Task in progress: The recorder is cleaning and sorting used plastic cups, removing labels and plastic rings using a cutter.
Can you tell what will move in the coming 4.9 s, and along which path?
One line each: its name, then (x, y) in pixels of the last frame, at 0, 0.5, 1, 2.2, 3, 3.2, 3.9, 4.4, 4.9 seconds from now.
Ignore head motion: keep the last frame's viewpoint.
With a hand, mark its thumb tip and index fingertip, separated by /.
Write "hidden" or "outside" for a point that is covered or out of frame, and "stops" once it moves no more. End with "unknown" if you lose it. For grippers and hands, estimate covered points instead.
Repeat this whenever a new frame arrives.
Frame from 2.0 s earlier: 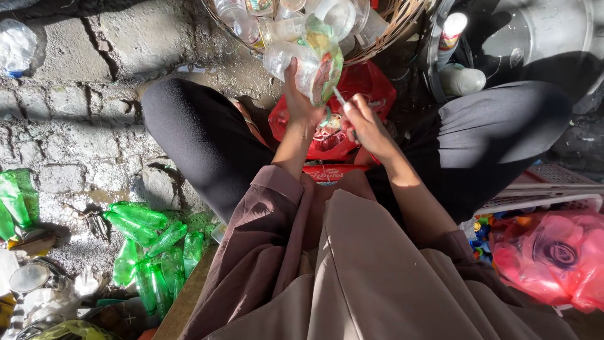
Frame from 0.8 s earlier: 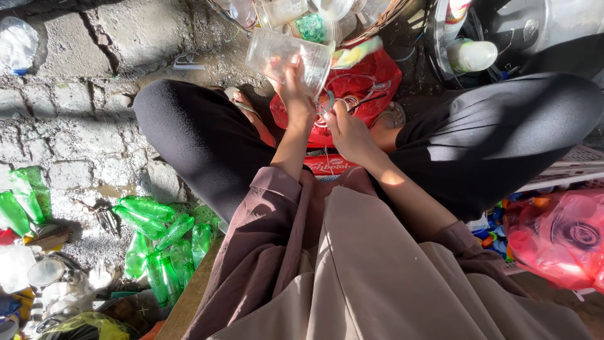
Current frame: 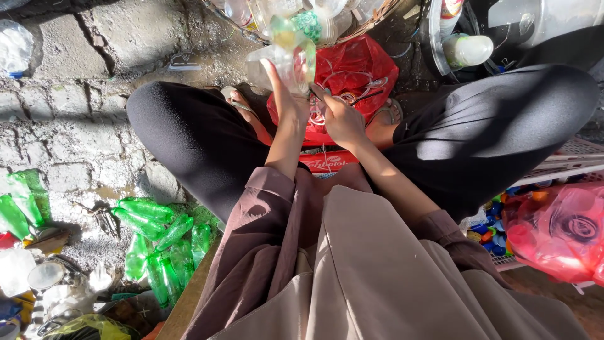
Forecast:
clear plastic cup: (279, 68) (300, 69) (319, 94) (309, 79) (304, 89) (311, 88) (322, 100) (334, 90) (332, 71)
red utility cutter: (319, 94) (328, 99) (369, 69) (341, 97) (368, 100) (349, 86) (345, 91) (358, 83) (361, 96)
pale green film label: (298, 52) (318, 58) (335, 68) (336, 65) (355, 56) hidden hidden hidden hidden
left hand: (270, 56)/(279, 52) (304, 86)/(308, 94) (303, 102)/(306, 91) (294, 89)/(307, 82) (298, 100)/(278, 84) (300, 98)/(295, 76) (309, 89)/(304, 86) (322, 88)/(307, 66) (322, 96)/(327, 91)
right hand: (321, 106)/(313, 89) (334, 104)/(323, 87) (365, 74)/(361, 50) (340, 89)/(333, 90) (361, 77)/(357, 70) (334, 86)/(339, 88) (335, 98)/(340, 89) (346, 97)/(354, 85) (367, 64)/(351, 81)

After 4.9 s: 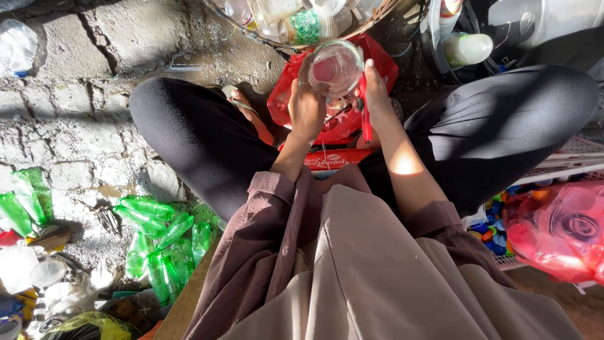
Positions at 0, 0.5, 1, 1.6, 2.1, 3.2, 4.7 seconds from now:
clear plastic cup: (334, 69) (337, 71) (322, 83) (321, 92) (308, 87) (315, 95) (315, 93)
red utility cutter: (363, 94) (373, 79) (338, 93) (343, 87) (336, 94) (340, 85) (339, 91)
left hand: (324, 94)/(329, 89) (339, 90)/(339, 91) (324, 87)/(330, 84) (324, 94)/(331, 92) stops
right hand: (370, 61)/(353, 79) (358, 73)/(361, 79) (340, 96)/(344, 95) (341, 82)/(347, 85) (339, 97)/(345, 97) (343, 83)/(344, 90) (347, 98)/(333, 75)

